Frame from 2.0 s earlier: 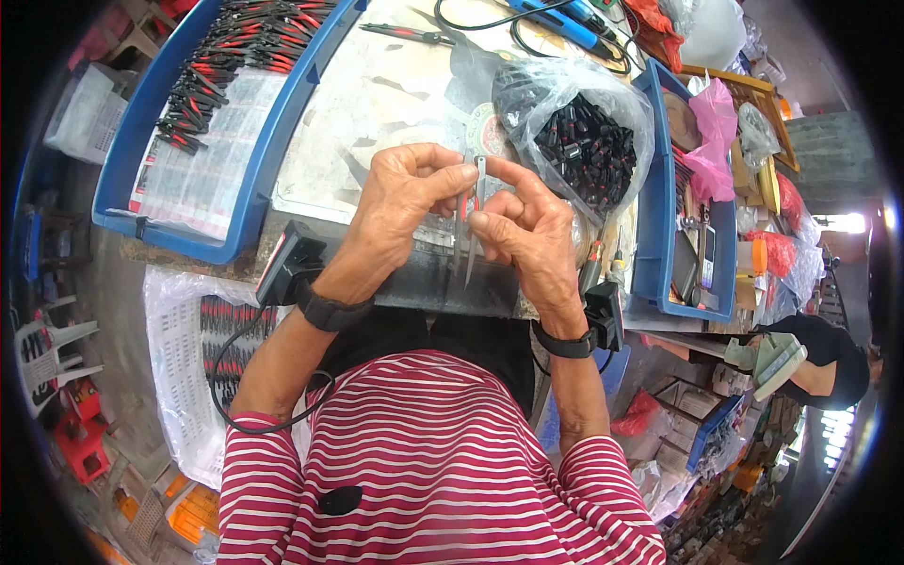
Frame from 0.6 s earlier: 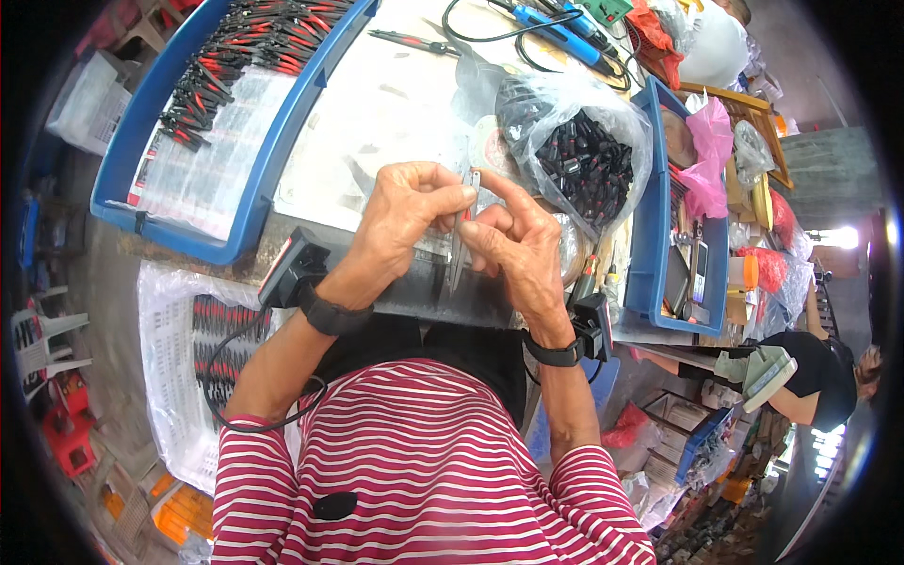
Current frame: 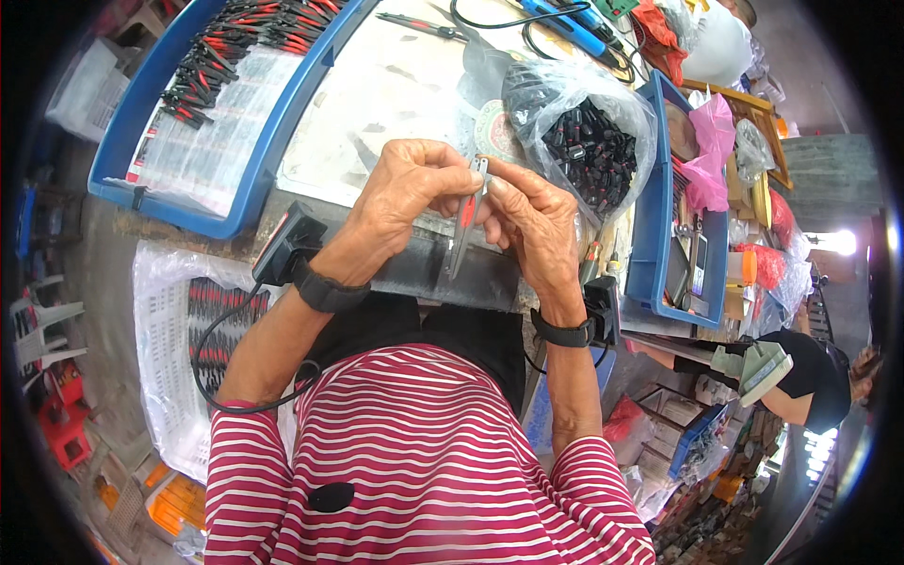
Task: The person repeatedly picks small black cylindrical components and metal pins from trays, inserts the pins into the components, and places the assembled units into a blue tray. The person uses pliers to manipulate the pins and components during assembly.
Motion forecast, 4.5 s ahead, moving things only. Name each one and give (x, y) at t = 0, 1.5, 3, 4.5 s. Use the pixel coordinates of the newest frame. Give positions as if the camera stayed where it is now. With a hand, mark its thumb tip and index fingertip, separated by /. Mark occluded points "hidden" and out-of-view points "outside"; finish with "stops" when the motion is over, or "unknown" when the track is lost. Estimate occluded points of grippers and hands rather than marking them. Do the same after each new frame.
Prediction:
grey and red compass leg: (468, 216) (468, 250) (443, 275) (427, 276)
dark-handled screwdriver: (589, 263) (589, 263) hidden (496, 276)
left hand: (477, 174)/(469, 184) (451, 193)/(449, 193) (398, 271)/(403, 264) (403, 274)/(404, 272)
right hand: (493, 185)/(482, 164) (471, 264)/(462, 231) (601, 282)/(625, 251) (459, 279)/(472, 265)

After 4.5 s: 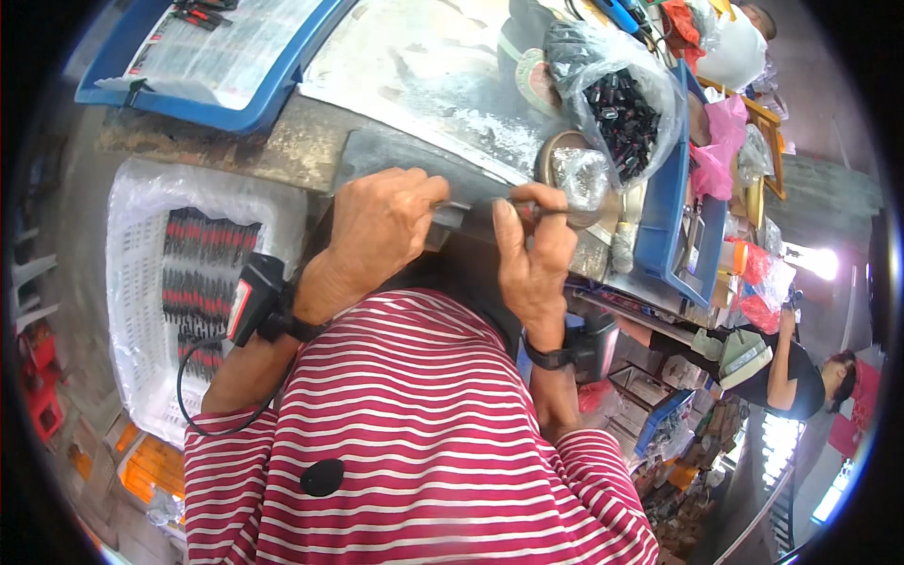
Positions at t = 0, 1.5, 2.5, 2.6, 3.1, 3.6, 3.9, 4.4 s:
grey and red compass leg: hidden hidden (502, 128) (472, 167) (481, 153) (494, 185) (490, 185) (486, 190)
grey and red compass leg: (456, 206) (504, 194) (529, 179) (540, 178) (534, 166) (499, 191) (495, 191) (490, 194)
dark-handled screwdriver: (540, 212) (605, 238) (618, 238) stops
left hand: (429, 202)/(432, 200) (457, 180)/(449, 190) (519, 145)/(522, 136) (507, 121)/(512, 117) (502, 114)/(502, 119) (515, 140)/(508, 145) (509, 142)/(503, 149) (504, 141)/(500, 151)
right hand: (498, 211)/(516, 196) (606, 221)/(624, 215) (536, 205)/(541, 198) (534, 196)/(537, 188) (532, 165)/(523, 162) (502, 179)/(518, 133) (496, 178)/(511, 131) (493, 177)/(505, 135)

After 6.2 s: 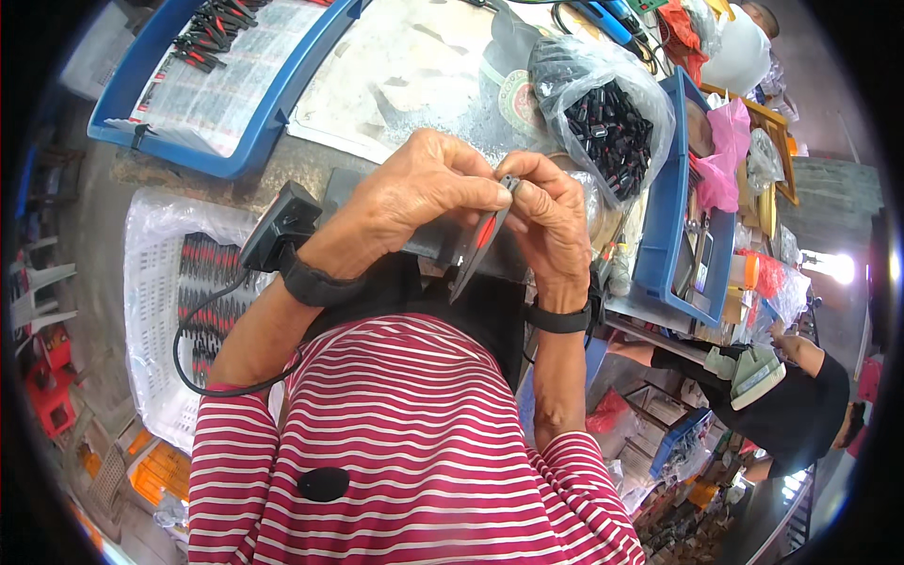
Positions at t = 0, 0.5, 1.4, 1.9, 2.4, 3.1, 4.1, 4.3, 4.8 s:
grey and red compass leg: (473, 233) (502, 217) (508, 192) (502, 182) (483, 177) (475, 172) (472, 170) (477, 170) (484, 179)
grey and red compass leg: (483, 236) (507, 223) (512, 197) (506, 186) (486, 181) (478, 177) (476, 174) (481, 175) (487, 185)
black plastic compass head: hidden hidden hidden hidden hidden hidden hidden (616, 142) (523, 176)
left hand: (507, 192)/(495, 197) (500, 240)/(509, 222) (512, 183)/(515, 186) (506, 194)/(502, 190) (481, 187)/(478, 175) (469, 184)/(469, 170) (466, 184)/(468, 167) (470, 184)/(471, 167) (473, 194)/(476, 175)
right hand: (521, 182)/(501, 169) (556, 181)/(534, 164) (538, 176)/(523, 160) (524, 179)/(509, 162) (500, 178)/(492, 162) (594, 156)/(600, 147) (610, 148)/(611, 133) (610, 149)/(615, 144) (548, 161)/(538, 169)

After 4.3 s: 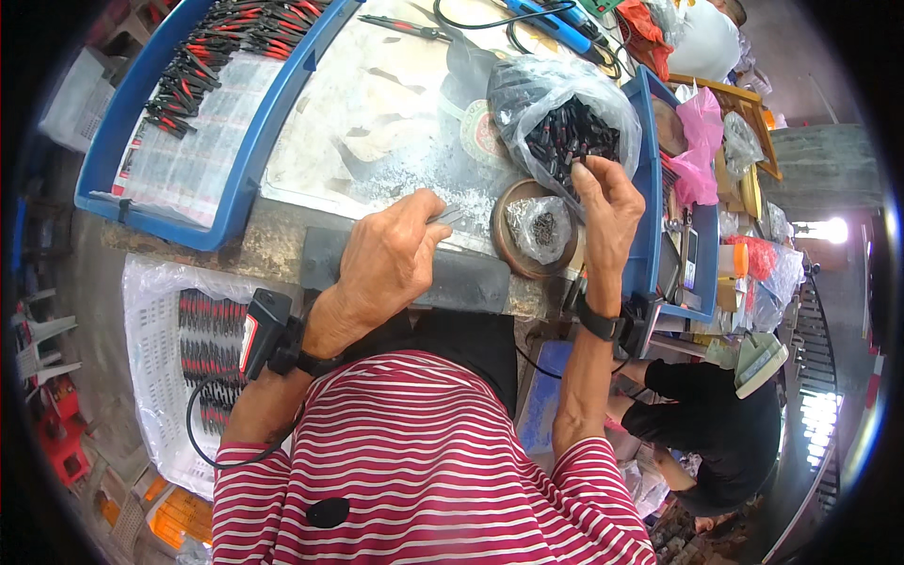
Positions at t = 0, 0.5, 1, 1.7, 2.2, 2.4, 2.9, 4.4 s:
black plastic compass head: (581, 161) (488, 214) (476, 221) (451, 249) (443, 283) (445, 291) (449, 305) (463, 243)
left hand: (437, 228)/(436, 211) (440, 238)/(440, 220) (441, 242)/(440, 227) (428, 262)/(433, 245) (425, 298)/(428, 278) (424, 308)/(430, 283) (436, 315)/(430, 302) (446, 263)/(450, 244)
right hand: (576, 169)/(580, 163) (510, 195)/(502, 204) (498, 205)/(492, 212) (467, 238)/(460, 236) (451, 296)/(450, 276) (448, 300)/(449, 286) (450, 312)/(453, 299) (549, 228)/(549, 228)

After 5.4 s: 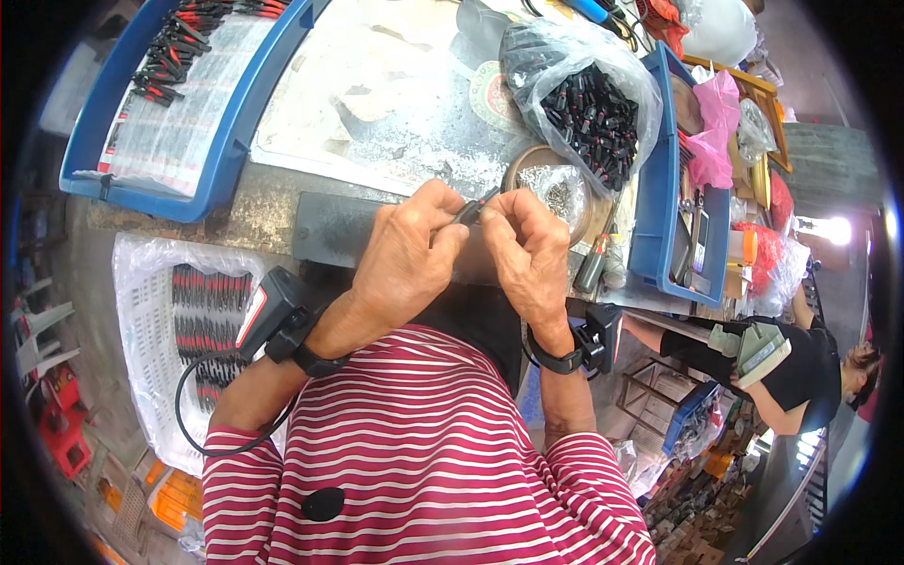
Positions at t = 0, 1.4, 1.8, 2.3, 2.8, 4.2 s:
grey and red compass leg: hidden hidden (440, 249) (438, 251) (439, 260) (450, 230)
black plastic compass head: (473, 209) (467, 223) (466, 223) (468, 224) (469, 234) (477, 193)
left hand: (456, 227)/(457, 210) (463, 234)/(461, 227) (462, 215)/(456, 230) (460, 214)/(456, 228) (462, 225)/(458, 240) (464, 206)/(466, 200)
right hand: (491, 211)/(488, 219) (492, 200)/(473, 209) (479, 201)/(465, 209) (481, 203)/(467, 211) (486, 212)/(468, 219) (564, 203)/(561, 201)

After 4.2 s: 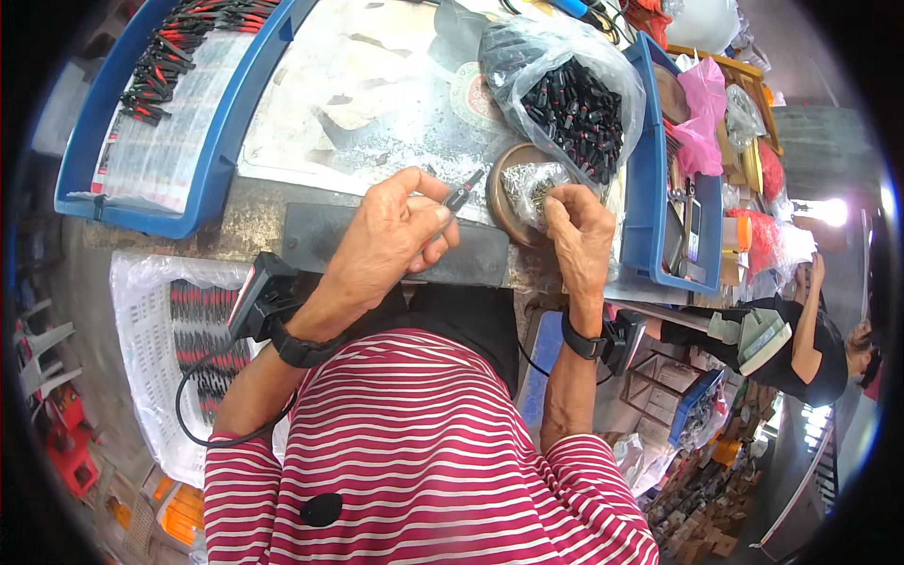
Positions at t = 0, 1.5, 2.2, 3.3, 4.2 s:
grey and red compass leg: (435, 233) hidden hidden (420, 264) (420, 265)
left hand: (448, 208)/(450, 202) (441, 222)/(447, 220) (449, 225)/(443, 232) (441, 227)/(422, 248) (441, 231)/(427, 250)
right hand: (551, 199)/(549, 198) (473, 216)/(477, 208) (461, 210)/(448, 209) (462, 217)/(444, 232) (460, 212)/(445, 230)

